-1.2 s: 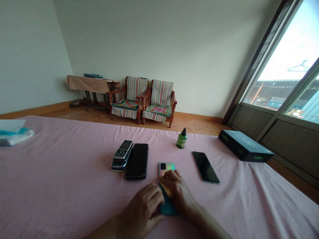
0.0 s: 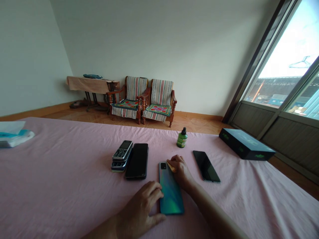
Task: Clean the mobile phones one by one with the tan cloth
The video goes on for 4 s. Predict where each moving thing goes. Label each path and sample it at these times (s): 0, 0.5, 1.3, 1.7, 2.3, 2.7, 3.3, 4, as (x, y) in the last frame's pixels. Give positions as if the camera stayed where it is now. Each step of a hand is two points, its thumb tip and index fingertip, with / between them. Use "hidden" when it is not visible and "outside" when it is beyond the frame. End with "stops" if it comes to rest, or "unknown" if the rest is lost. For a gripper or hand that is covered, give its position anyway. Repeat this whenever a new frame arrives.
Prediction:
tan cloth: (171, 167) (179, 211) (164, 188) (172, 220) (171, 173) (180, 225) (182, 184) (179, 186)
left hand: (162, 221)/(168, 201) (162, 221)/(168, 201) (162, 220)/(161, 202) (165, 228)/(165, 197) (165, 222)/(168, 197) (164, 219)/(168, 197) (165, 217)/(170, 193) (166, 191)/(161, 170)
right hand: (171, 166)/(165, 164) (177, 204)/(167, 197) (162, 185)/(157, 188) (161, 218)/(158, 217) (173, 171)/(164, 167) (175, 214)/(165, 209) (173, 181)/(171, 182) (173, 185)/(169, 182)

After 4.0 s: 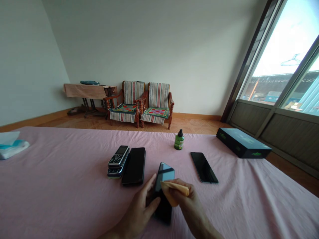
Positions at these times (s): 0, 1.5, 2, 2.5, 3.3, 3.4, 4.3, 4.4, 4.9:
tan cloth: (174, 190) (223, 168) (220, 168) (218, 168) (216, 170) (214, 171) (212, 173) stops
iridescent blue smartphone: (164, 191) (200, 168) (203, 165) stops
black smartphone with silver edge: (134, 165) (134, 165) (134, 165) (134, 165) (134, 165) (134, 165) (144, 168) (150, 171) (179, 194)
left hand: (162, 196)/(158, 174) (195, 165)/(193, 164) (200, 161)/(197, 159) unknown
right hand: (169, 189)/(165, 186) (217, 163)/(216, 161) (215, 164)/(213, 162) (213, 164)/(210, 163) (210, 166)/(209, 164) (208, 167)/(207, 165) (206, 170)/(206, 167) (206, 170)/(206, 167) (208, 172)/(205, 167)

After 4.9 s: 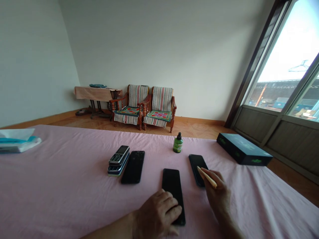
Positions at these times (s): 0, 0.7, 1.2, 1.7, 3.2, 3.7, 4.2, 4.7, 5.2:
tan cloth: (208, 178) (172, 203) (165, 173) (167, 182) (176, 202) stops
left hand: (183, 235)/(185, 209) (164, 229)/(165, 223) (164, 231)/(165, 221) (165, 231)/(166, 223) (168, 179)/(170, 169) (168, 179)/(169, 177) (167, 177)/(170, 171) (166, 178)/(172, 173) (168, 210)/(168, 209)
right hand: (203, 175)/(202, 170) (174, 199)/(167, 201) (169, 171)/(164, 175) (169, 180)/(164, 183) (177, 201)/(168, 188) (177, 203)/(167, 189) (177, 203)/(168, 190) (177, 202)/(168, 190) (177, 197)/(168, 193)

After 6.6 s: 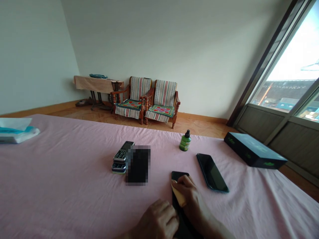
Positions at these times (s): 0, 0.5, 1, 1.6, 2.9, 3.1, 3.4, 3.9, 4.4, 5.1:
tan cloth: (178, 195) (183, 180) (183, 178) (187, 183) (191, 222) (192, 229) (185, 182) (182, 219) (171, 174) (171, 181)
black smartphone with silver edge: (184, 204) (185, 201) (185, 200) (185, 203) (177, 195) stops
left hand: outside/(179, 223) (181, 222)/(179, 222) (177, 216)/(179, 222) (184, 229)/(178, 221) (174, 234)/(173, 215) (173, 233)/(174, 216) (174, 233)/(176, 216) (172, 230)/(176, 216) (174, 231)/(176, 216) (173, 233)/(175, 216)
right hand: (180, 191)/(171, 192) (187, 181)/(176, 181) (188, 180)/(178, 180) (191, 185)/(182, 186) (192, 221)/(180, 206) (190, 226)/(180, 213) (189, 183)/(180, 185) (182, 214)/(172, 211) (175, 173)/(168, 176) (174, 178)/(166, 178)

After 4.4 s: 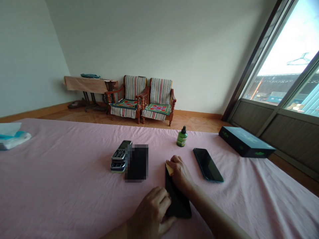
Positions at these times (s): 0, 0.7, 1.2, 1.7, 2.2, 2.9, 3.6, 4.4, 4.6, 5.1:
tan cloth: (169, 169) (169, 176) (171, 192) (172, 197) (172, 169) (179, 210) (189, 210) (184, 222) (192, 221) (200, 217)
black smartphone with silver edge: (176, 190) (176, 189) (176, 188) (177, 187) (178, 191) (182, 185) (179, 185) (176, 181) stops
left hand: (173, 222)/(175, 208) (173, 224)/(175, 207) (169, 215)/(170, 176) (170, 220)/(165, 170) (175, 220)/(172, 201) (171, 217)/(172, 190) (175, 223)/(178, 193) (165, 208)/(173, 187) stops
right hand: (173, 168)/(166, 171) (172, 173)/(164, 174) (169, 186)/(164, 191) (169, 191)/(168, 199) (173, 167)/(167, 170) (174, 205)/(170, 210) (183, 209)/(179, 212) (177, 211)/(173, 223) (181, 211)/(177, 224) (194, 208)/(190, 221)

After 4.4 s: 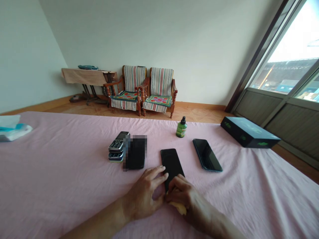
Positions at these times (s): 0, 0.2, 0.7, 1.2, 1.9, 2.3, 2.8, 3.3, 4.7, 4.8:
tan cloth: (179, 208) (186, 208) (195, 204) (188, 198) (181, 170) (179, 171) (183, 151) (170, 179) (169, 177) (177, 160)
black smartphone with silver edge: (173, 171) (173, 171) (172, 171) (170, 173) (170, 174) (166, 174) (167, 171) (164, 169) stops
left hand: (161, 195)/(170, 176) (161, 194)/(171, 176) (161, 194)/(170, 176) (165, 202)/(167, 178) (164, 190)/(166, 179) (162, 196)/(169, 176) (163, 191)/(165, 177) (158, 185)/(158, 189) (156, 180)/(153, 190) (155, 179)/(153, 189)
right hand: (172, 198)/(168, 209) (176, 198)/(172, 210) (189, 195)/(184, 207) (184, 195)/(175, 199) (178, 169)/(172, 167) (175, 167)/(171, 165) (180, 149)/(175, 145) (171, 173)/(159, 164) (172, 173)/(160, 162) (178, 160)/(168, 151)

